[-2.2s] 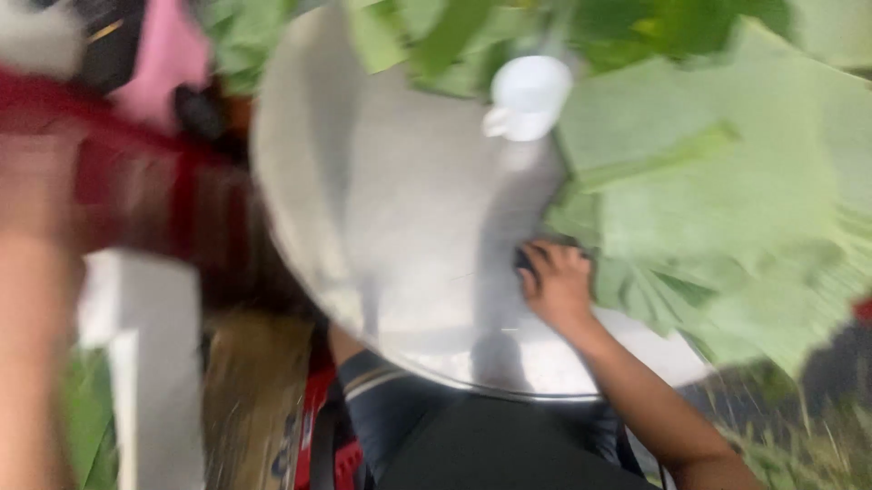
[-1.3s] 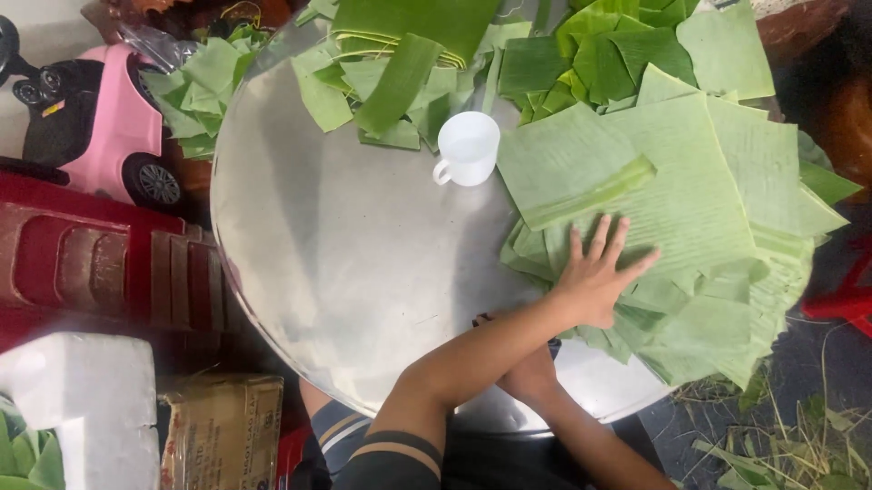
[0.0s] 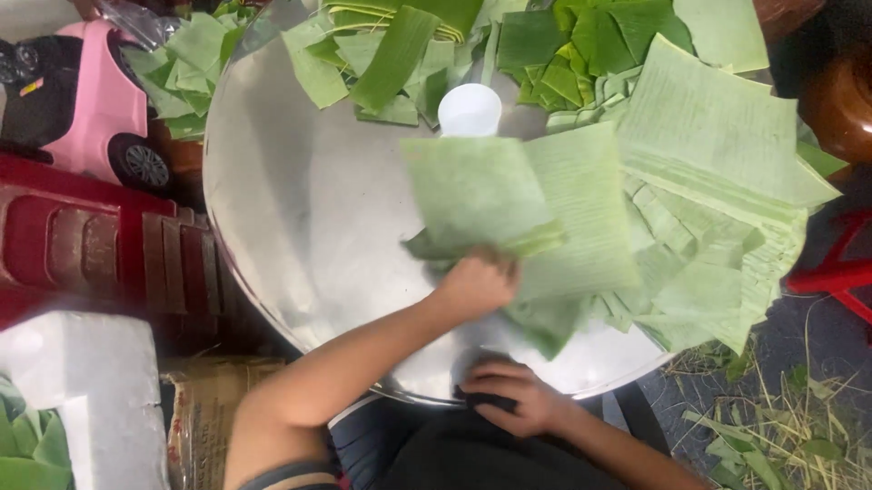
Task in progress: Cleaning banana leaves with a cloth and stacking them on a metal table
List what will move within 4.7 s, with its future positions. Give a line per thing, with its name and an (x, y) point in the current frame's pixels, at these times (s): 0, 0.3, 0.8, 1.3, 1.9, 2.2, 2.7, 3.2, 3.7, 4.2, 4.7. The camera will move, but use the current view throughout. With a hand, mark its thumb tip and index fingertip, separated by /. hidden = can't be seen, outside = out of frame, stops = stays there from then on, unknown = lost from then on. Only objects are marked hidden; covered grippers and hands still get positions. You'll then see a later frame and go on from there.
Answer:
dark blue cloth: (488, 384) (495, 404) (490, 335) (423, 306) (439, 242) (400, 262) (438, 218) (439, 199) (396, 239) (439, 316) (410, 237)
small banana leaf piece: (480, 197) (372, 243) (414, 279) (428, 283) (425, 283) (426, 280) (415, 282) (416, 290) (404, 296) (407, 290) (416, 290)
large banana leaf sheet: (552, 218) (441, 249) (393, 256) (405, 254) stops
small stack of banana leaves: (534, 302) (423, 322) (390, 329) (396, 337) stops
left hand: (498, 272)/(510, 264) (384, 318)/(399, 298) (391, 384)/(411, 352) (405, 329)/(374, 297) (402, 339)/(370, 300) (403, 338)/(371, 302) (407, 339)/(371, 318) (384, 326)/(351, 297) (357, 267)/(360, 222) (377, 282)/(375, 235) (362, 270)/(361, 217)
right hand: (480, 405)/(466, 389) (490, 414)/(472, 394) (480, 333)/(471, 312) (412, 302)/(402, 284) (423, 253)/(422, 238) (379, 274)/(374, 258) (423, 222)/(423, 206) (426, 211)/(427, 195) (375, 254)/(366, 236) (414, 342)/(403, 329) (388, 268)/(382, 253)

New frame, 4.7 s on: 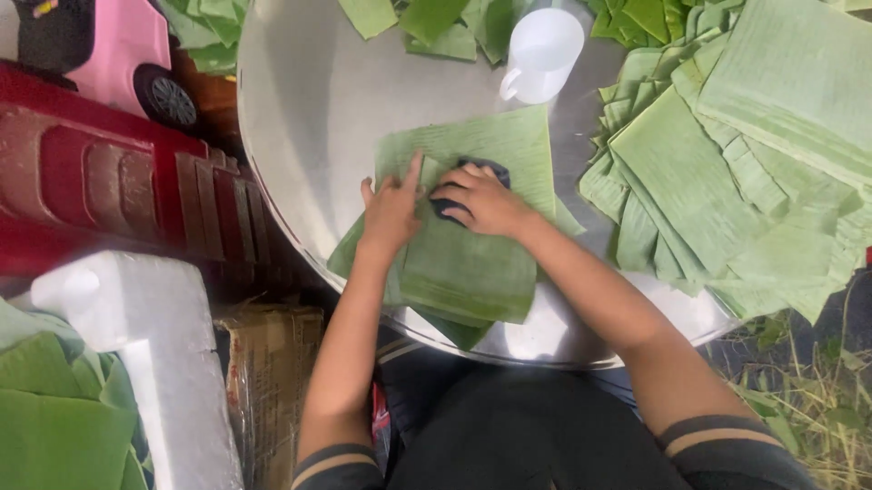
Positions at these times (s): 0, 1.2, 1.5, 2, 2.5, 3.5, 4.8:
dark blue cloth: (470, 184) (494, 337) (607, 315) (734, 347) (852, 300) (760, 290) (601, 224)
small banana leaf piece: (471, 241) (462, 238) (471, 251) (468, 245) (468, 245) (526, 221) (499, 231)
left hand: (412, 219)/(414, 161) (425, 211)/(428, 170) (489, 195)/(493, 185) (678, 274)/(684, 259) (571, 244)/(610, 225) (497, 210)/(511, 208) (521, 217)/(506, 167)
right hand: (444, 216)/(438, 201) (475, 367)/(462, 360) (617, 298)/(587, 286) (781, 333)/(761, 317) outside (793, 264)/(773, 223) (610, 181)/(589, 165)

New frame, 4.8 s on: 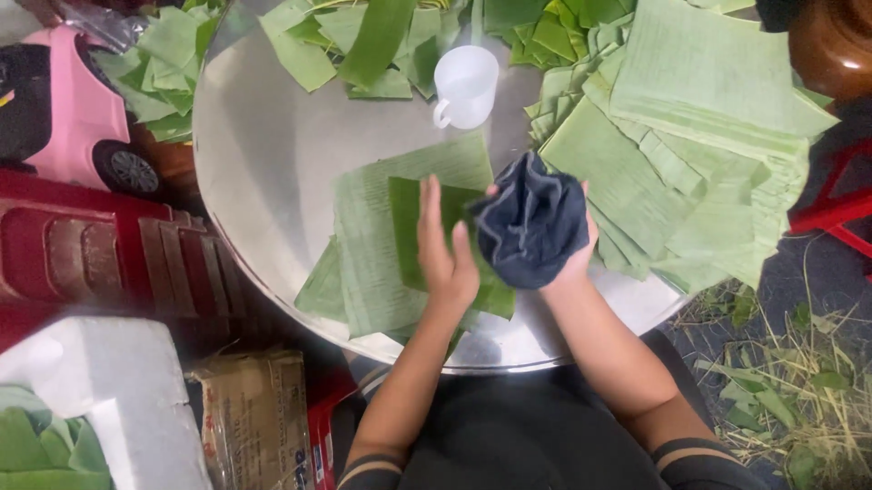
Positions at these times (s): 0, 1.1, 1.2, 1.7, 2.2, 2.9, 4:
dark blue cloth: (531, 222) (501, 204) (467, 219) (400, 186) (460, 203) (468, 194) (526, 234)
small banana leaf piece: (456, 245) (456, 245) (456, 245) (456, 248) (446, 243) (413, 238) (385, 199)
left hand: (457, 225)/(438, 182) (446, 283)/(462, 250) (413, 271)/(395, 221) (418, 286)/(379, 207) (423, 268)/(381, 201) (413, 285)/(363, 247) (330, 208)/(319, 204)
right hand: (530, 182)/(512, 171) (495, 184)/(495, 163) (464, 193)/(460, 173) (391, 193)/(389, 181) (454, 215)/(451, 198) (453, 199)/(457, 187) (518, 237)/(521, 216)

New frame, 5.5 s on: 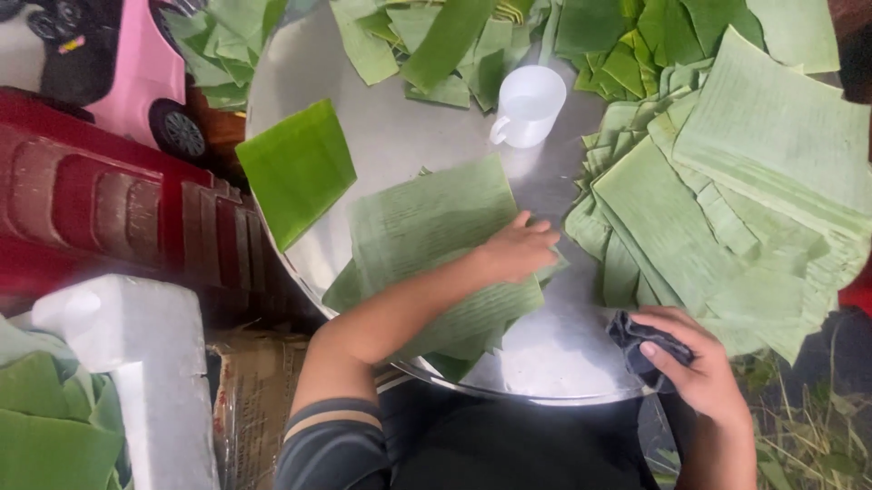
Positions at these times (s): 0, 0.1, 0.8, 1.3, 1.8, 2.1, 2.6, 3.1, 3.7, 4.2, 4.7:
dark blue cloth: (647, 347) (645, 349) (679, 340) (678, 350) (672, 344) (672, 352) (637, 336) (446, 287) (370, 183) (409, 227) (470, 335)
large banana leaf sheet: (444, 252) (447, 258) (385, 261) (470, 293) (462, 317) (473, 318) (437, 240) (490, 240) (490, 240) (490, 240) (493, 253)
left hand: (524, 262)/(537, 268) (522, 255)/(536, 264) (482, 171)/(482, 200) (516, 234)/(528, 195) (462, 269)/(458, 232) (446, 261)/(434, 223) (371, 265)/(333, 235) (453, 324)/(388, 265) (454, 324)/(404, 267) (395, 279)/(393, 257) (436, 289)/(395, 241)
right hand: (645, 347)/(633, 320) (644, 347)/(632, 319) (686, 340)/(673, 310) (680, 346)/(670, 318) (672, 341)/(663, 312) (675, 347)/(666, 319) (632, 333)/(619, 305) (443, 298)/(435, 275) (366, 194)/(365, 179) (406, 251)/(395, 236) (465, 366)/(450, 352)

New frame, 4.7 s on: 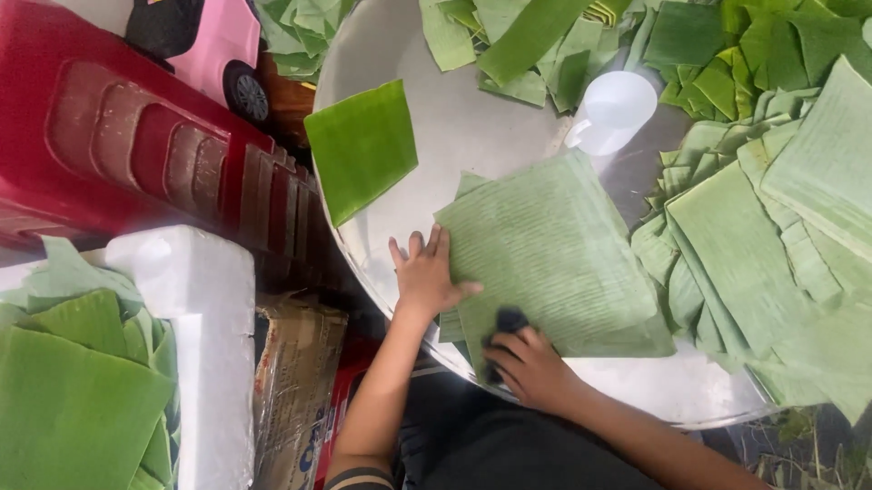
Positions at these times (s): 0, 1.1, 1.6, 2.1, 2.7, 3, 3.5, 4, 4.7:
dark blue cloth: (507, 338) (526, 223) (504, 197) (481, 202) (516, 193) (530, 229) (483, 266) (478, 295) (483, 321)
large banana leaf sheet: (545, 259) (548, 273) (539, 274) (528, 279) (523, 277) (524, 274) (529, 270) (530, 266) (533, 262)
left hand: (478, 286)/(445, 231) (497, 271)/(487, 230) (466, 294)/(443, 236) (454, 295)/(437, 231) (453, 295)/(436, 232) (450, 297)/(436, 232) (444, 292)/(436, 229) (443, 285)/(437, 228) (450, 292)/(438, 227)
right hand: (498, 367)/(485, 351) (539, 190)/(545, 178) (478, 213)/(474, 194) (469, 223)/(470, 202) (513, 212)/(507, 186) (503, 247)/(501, 217) (457, 284)/(448, 252) (467, 316)/(451, 275) (472, 352)/(448, 321)

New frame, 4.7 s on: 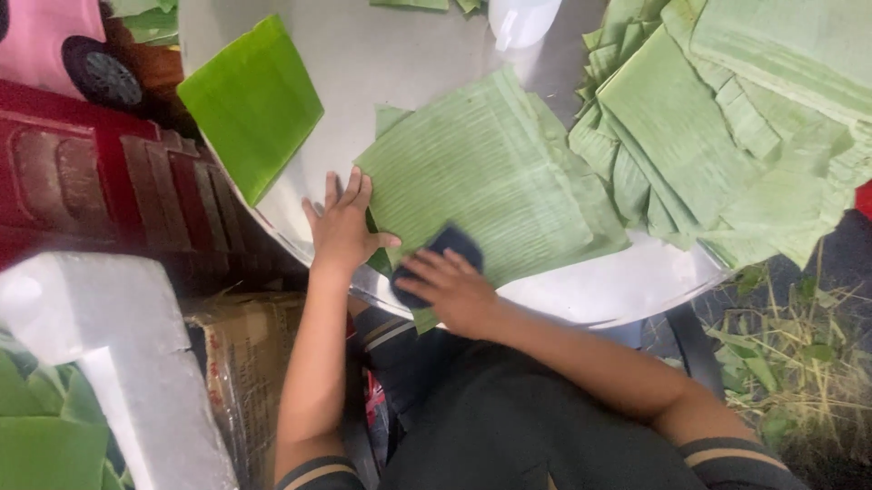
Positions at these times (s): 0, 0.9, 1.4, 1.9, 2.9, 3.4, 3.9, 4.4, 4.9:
dark blue cloth: (439, 265) (559, 204) (473, 98) (434, 108) (709, 176) (664, 166) (364, 188) (384, 118) (502, 79)
large banana leaf sheet: (474, 191) (464, 199) (463, 209) (467, 203) (501, 209) (481, 181) (475, 180) (475, 181) (466, 180)
left hand: (397, 245)/(366, 178) (401, 243)/(366, 179) (401, 245)/(365, 179) (400, 245)/(364, 180) (417, 314)/(437, 292) (352, 132)/(366, 127) (337, 188)/(337, 171) (342, 194)/(341, 182) (341, 193)/(339, 184)
right hand: (436, 299)/(402, 275) (562, 218)/(542, 189) (469, 127)/(457, 89) (432, 131)/(416, 95) (757, 156)/(719, 126) (691, 154)/(690, 142) (354, 209)/(335, 187) (380, 139)/(376, 123) (485, 103)/(481, 71)

